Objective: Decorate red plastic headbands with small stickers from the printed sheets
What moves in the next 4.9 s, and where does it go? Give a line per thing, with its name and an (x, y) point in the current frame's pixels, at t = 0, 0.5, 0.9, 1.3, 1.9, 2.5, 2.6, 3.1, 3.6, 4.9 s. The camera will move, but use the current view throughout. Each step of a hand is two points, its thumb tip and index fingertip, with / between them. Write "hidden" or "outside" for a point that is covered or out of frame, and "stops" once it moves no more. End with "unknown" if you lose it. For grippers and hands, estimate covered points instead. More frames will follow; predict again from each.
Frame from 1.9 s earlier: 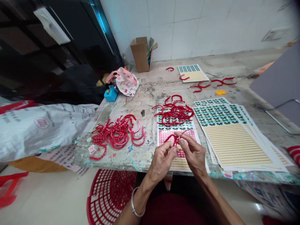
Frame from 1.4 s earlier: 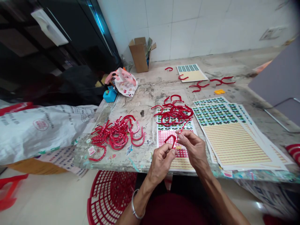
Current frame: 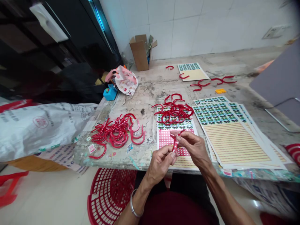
red plastic headband: (175, 142) (174, 143) (174, 140) (173, 141) (175, 140) (173, 141) (173, 141) (175, 148) (127, 123) hidden
small yellow pick tool: (178, 146) (178, 146) (178, 146) (178, 146) (178, 146) (178, 146) (178, 146) (174, 146) (171, 146) (181, 147)
left hand: (176, 153)/(178, 158) (175, 150)/(177, 158) (171, 154)/(174, 157) (171, 153)/(173, 158) (172, 151)/(173, 157) (168, 150)/(170, 158) (169, 150)/(171, 158) (174, 157)/(177, 162) (134, 137)/(136, 138) (182, 137)/(182, 133)
right hand: (178, 140)/(177, 138) (176, 148)/(173, 143) (174, 149)/(174, 132) (176, 145)/(176, 133) (179, 140)/(180, 143) (179, 140)/(181, 138) (177, 144)/(180, 134) (178, 140)/(175, 142) (175, 139)/(172, 139) (197, 119)/(195, 118)

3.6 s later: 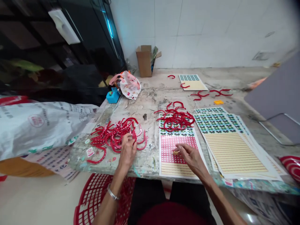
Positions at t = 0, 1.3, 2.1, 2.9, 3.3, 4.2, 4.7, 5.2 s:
red plastic headband: hidden (200, 117) (213, 150) (162, 133) (163, 141) (164, 144) stops
small yellow pick tool: (176, 153) (185, 154) (185, 154) (185, 156) (175, 158) (168, 159) (166, 158) (182, 151)
left hand: (137, 142)/(139, 143) (187, 144)/(186, 140) (208, 169)/(210, 175) (160, 149)/(161, 148) (160, 158)/(161, 158) (160, 159)/(162, 160) stops
right hand: (179, 146)/(176, 145) (202, 127)/(199, 126) (215, 165)/(212, 166) (186, 156)/(185, 156) (178, 157)/(175, 156) (168, 159)/(168, 160) (166, 161)/(167, 160) (177, 150)/(178, 151)

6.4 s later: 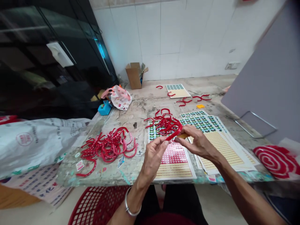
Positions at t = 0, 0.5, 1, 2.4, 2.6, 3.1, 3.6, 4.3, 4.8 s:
red plastic headband: (176, 132) (168, 127) (168, 128) (168, 138) (168, 138) (167, 138) (169, 139) (171, 142) (169, 142)
red dotted sticker strip: (174, 140) (174, 139) (170, 137) (173, 137) (173, 137) (172, 138) (176, 137) (177, 138) (179, 134)
small yellow pick tool: (183, 136) hidden hidden (179, 153) stops
left hand: (168, 142)/(172, 138) (165, 136)/(168, 136) (166, 138)/(168, 137) (171, 147)/(173, 150) (171, 146)/(173, 148) (171, 147)/(173, 150) stops
right hand: (178, 140)/(178, 138) (184, 142)/(183, 143) (176, 139)/(171, 138) (173, 140)/(175, 143) (172, 140)/(174, 143) (172, 140)/(175, 143) (173, 141)/(174, 144) (174, 142)/(171, 140) (174, 140)/(173, 137)

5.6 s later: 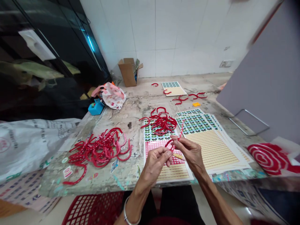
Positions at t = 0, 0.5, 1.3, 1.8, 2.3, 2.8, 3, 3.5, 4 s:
red plastic headband: (169, 143) (172, 150) (175, 153) (177, 154) (176, 156) (177, 156) (175, 155) (173, 158) (173, 148)
red dotted sticker strip: (180, 133) (185, 136) (182, 144) (182, 145) (180, 148) hidden hidden hidden hidden
left hand: (173, 151)/(175, 159) (178, 155)/(179, 161) (178, 159)/(180, 167) (179, 161)/(180, 171) (180, 160)/(181, 167) (178, 163)/(182, 163) (177, 162)/(180, 161) (178, 161)/(178, 163) (173, 161)/(177, 163)
right hand: (176, 144)/(174, 142) (175, 150)/(172, 147) (176, 152)/(171, 147) (177, 150)/(172, 146) (177, 153)/(172, 151) (179, 151)/(174, 148) (180, 152)/(175, 148) (179, 157)/(174, 151) (175, 149)/(175, 139)

